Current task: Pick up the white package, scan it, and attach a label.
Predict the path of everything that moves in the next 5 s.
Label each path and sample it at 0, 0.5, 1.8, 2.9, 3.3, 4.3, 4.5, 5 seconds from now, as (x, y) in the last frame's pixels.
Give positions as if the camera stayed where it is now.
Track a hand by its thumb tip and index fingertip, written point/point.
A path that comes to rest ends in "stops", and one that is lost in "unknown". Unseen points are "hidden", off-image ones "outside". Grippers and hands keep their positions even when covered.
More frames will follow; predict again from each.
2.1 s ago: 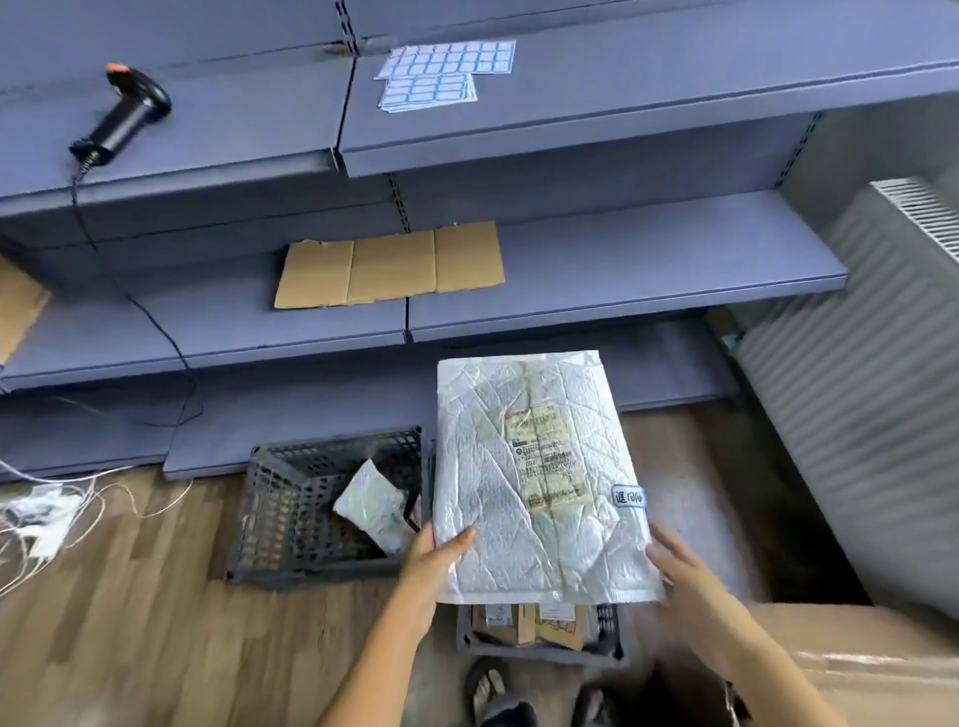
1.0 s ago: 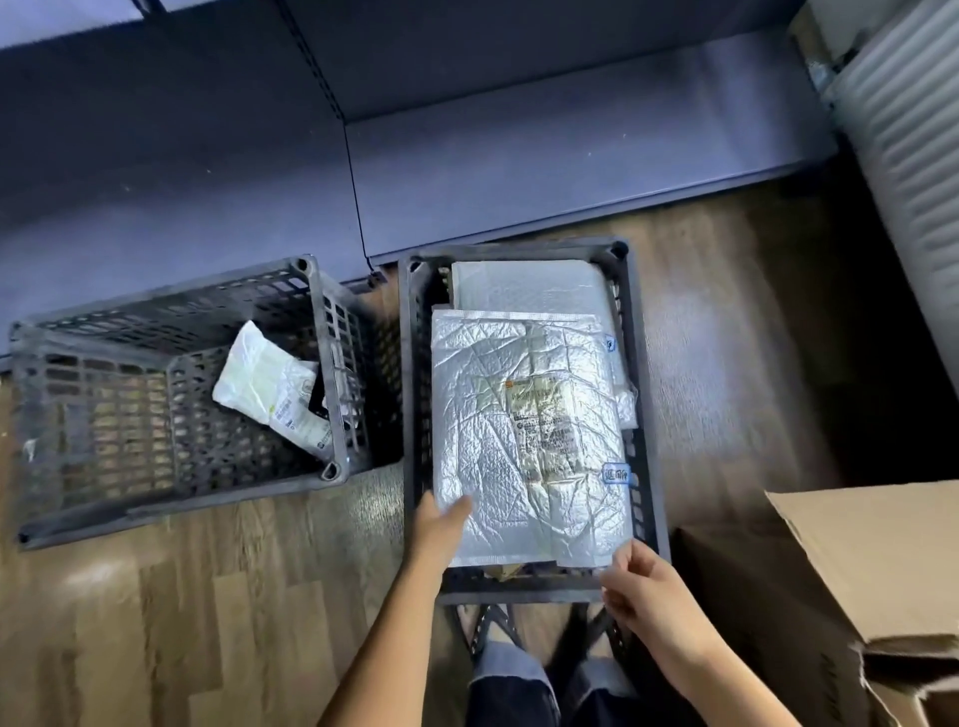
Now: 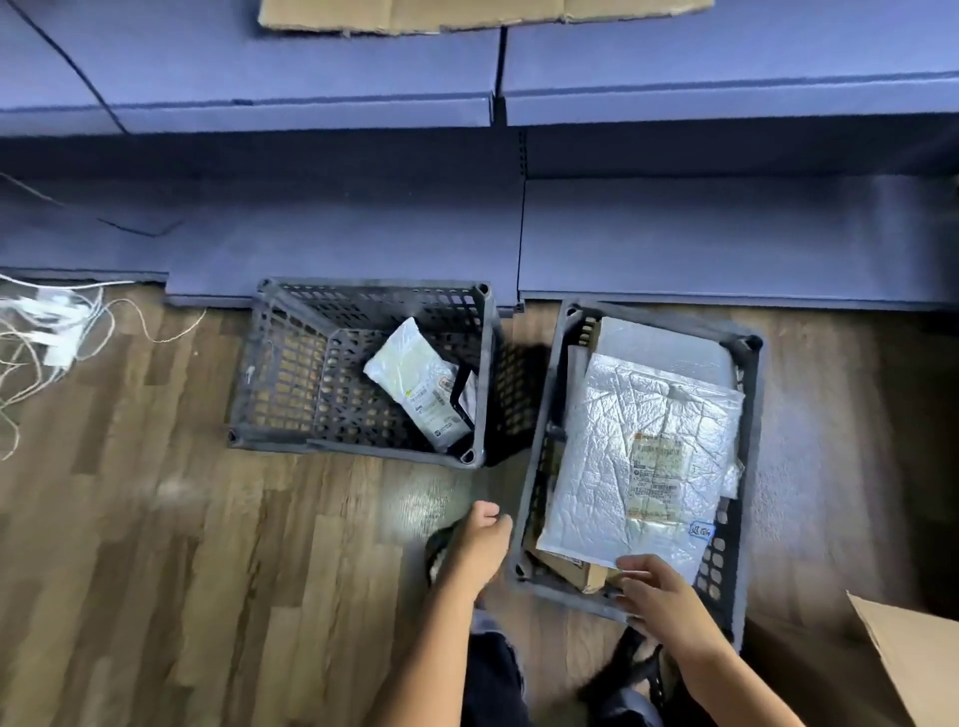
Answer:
white plastic package: (418, 384) (418, 384) (408, 378) outside hidden hidden hidden hidden
left hand: (506, 512)/(501, 507) (352, 408)/(357, 411) (382, 399)/(389, 397) outside outside unknown
right hand: (623, 586)/(610, 571) (427, 457)/(425, 447) (426, 383)/(419, 381) outside unknown

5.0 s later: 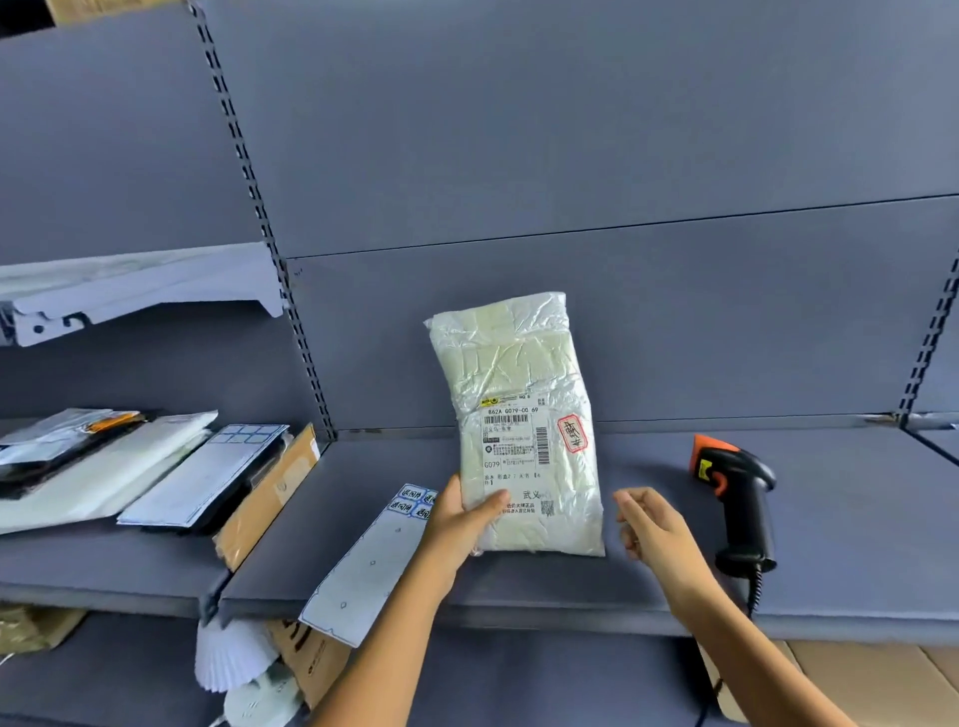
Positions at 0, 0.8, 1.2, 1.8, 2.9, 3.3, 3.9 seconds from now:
white plastic package: (517, 426) (547, 470) (552, 498) (553, 517) (552, 434) (537, 416) (531, 415)
black and orange barcode scanner: (739, 498) (739, 498) (739, 498) (739, 498) (710, 498) (628, 464) (575, 458)
label sheet with handwritten blue stickers: (369, 564) (394, 571) (402, 568) (390, 559) (374, 522) stops
left hand: (506, 493)/(496, 473) (453, 487)/(459, 482) (441, 530)/(443, 494) (466, 496)/(466, 474) (523, 423)/(512, 395) (505, 414)/(498, 392) (504, 415)/(498, 391)
right hand: (615, 497)/(608, 507) (595, 495)/(606, 515) (603, 518)/(625, 540) (634, 476)/(658, 490) (687, 498)/(691, 492) (607, 473)/(629, 448) (561, 470)/(579, 454)

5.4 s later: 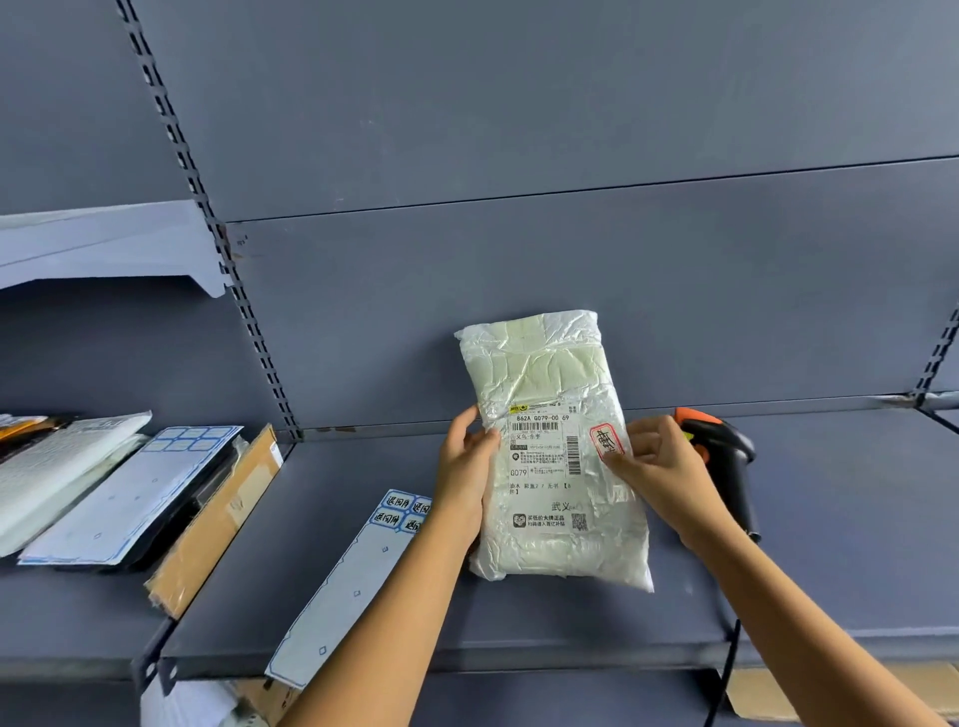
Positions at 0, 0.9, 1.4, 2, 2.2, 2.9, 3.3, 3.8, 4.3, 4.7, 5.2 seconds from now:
white plastic package: (554, 447) (571, 524) stops
label sheet with handwritten blue stickers: (351, 588) (394, 611) (397, 608) (401, 606) (402, 605) (404, 594) stops
small blue-bordered sticker: hidden (448, 524) (443, 514) (437, 503) (447, 482) (455, 454) (462, 470) (584, 436) (623, 470) (623, 477) (623, 479)
left hand: (498, 430)/(493, 406) (432, 537)/(432, 501) (429, 537)/(429, 505) (427, 537)/(428, 506) (427, 537)/(429, 507) (448, 465)/(458, 474) (448, 483)/(459, 489) (512, 472)/(523, 468) (612, 500)/(614, 469) (614, 509)/(611, 490) (616, 499)/(612, 474)
right hand: (598, 453)/(618, 440) (476, 496)/(461, 495) (434, 516)/(435, 513) (454, 495)/(453, 504) (456, 477)/(455, 490) (461, 470)/(459, 472) (474, 467)/(471, 472) (599, 433)/(596, 446) (638, 467)/(647, 489) (644, 479)/(644, 495) (644, 484)/(643, 500)

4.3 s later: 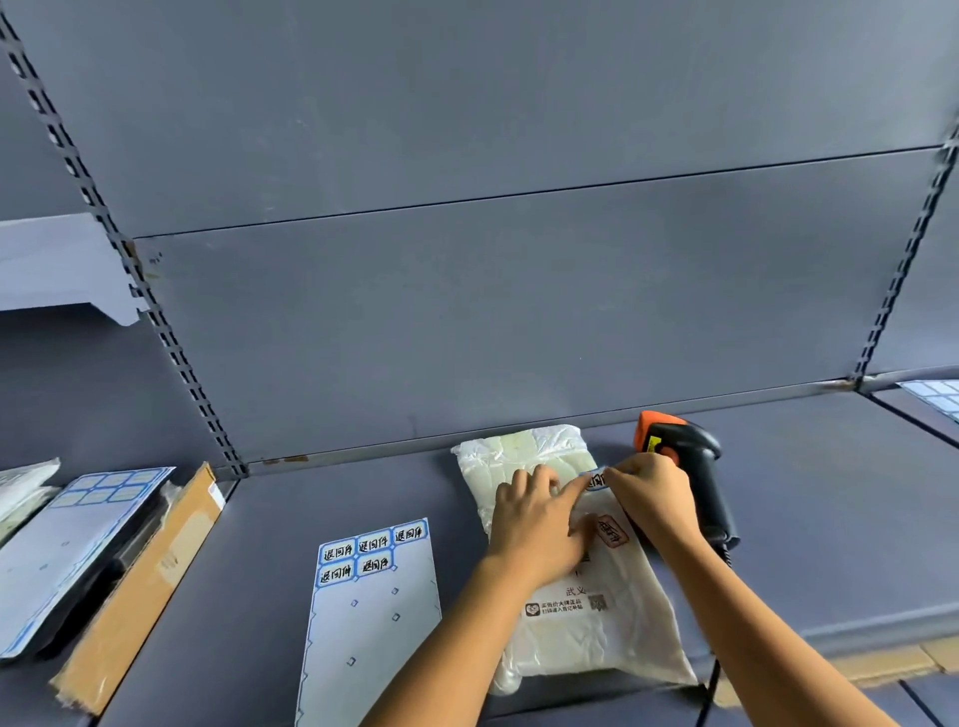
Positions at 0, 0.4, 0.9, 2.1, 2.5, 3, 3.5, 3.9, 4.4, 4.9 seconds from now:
white plastic package: (569, 555) (569, 555) (569, 555) (798, 601) outside hidden hidden hidden hidden hidden
small blue-bordered sticker: (595, 480) (595, 487) (596, 488) (823, 475) outside hidden hidden hidden hidden hidden
left hand: (587, 515)/(586, 479) (589, 523)/(585, 501) (591, 514)/(585, 484) (579, 539)/(599, 533) outside outside unknown
right hand: (610, 476)/(621, 498) (617, 487)/(618, 503) (617, 492)/(618, 509) (823, 577)/(827, 542) outside unknown

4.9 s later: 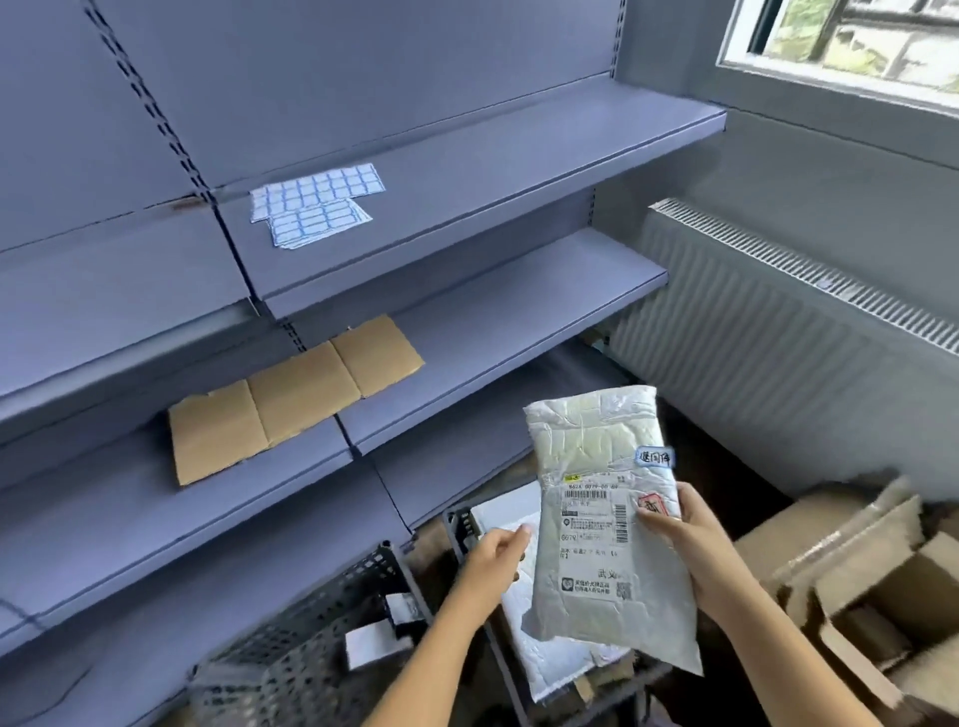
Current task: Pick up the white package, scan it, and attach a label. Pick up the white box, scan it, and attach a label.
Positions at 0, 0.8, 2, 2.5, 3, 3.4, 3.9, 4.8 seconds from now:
white plastic package: (607, 525) (532, 538) (502, 560) (498, 559) (503, 569) stops
small blue-bordered sticker: (653, 457) (541, 478) (515, 530) (513, 532) (514, 533) (514, 533) (514, 533) hidden
left hand: (527, 524)/(529, 544) (539, 567)/(503, 579) (531, 619)/(501, 592) (517, 614)/(494, 590) (547, 644)/(521, 624) (498, 664)/(497, 658) (362, 669)/(357, 654) (357, 657)/(358, 618)
right hand: (633, 517)/(639, 495) (594, 536)/(592, 529) (541, 621)/(521, 597) (525, 606)/(510, 588) (553, 631)/(530, 608) (561, 651)/(538, 621) (413, 661)/(398, 650) (379, 683)/(375, 679)

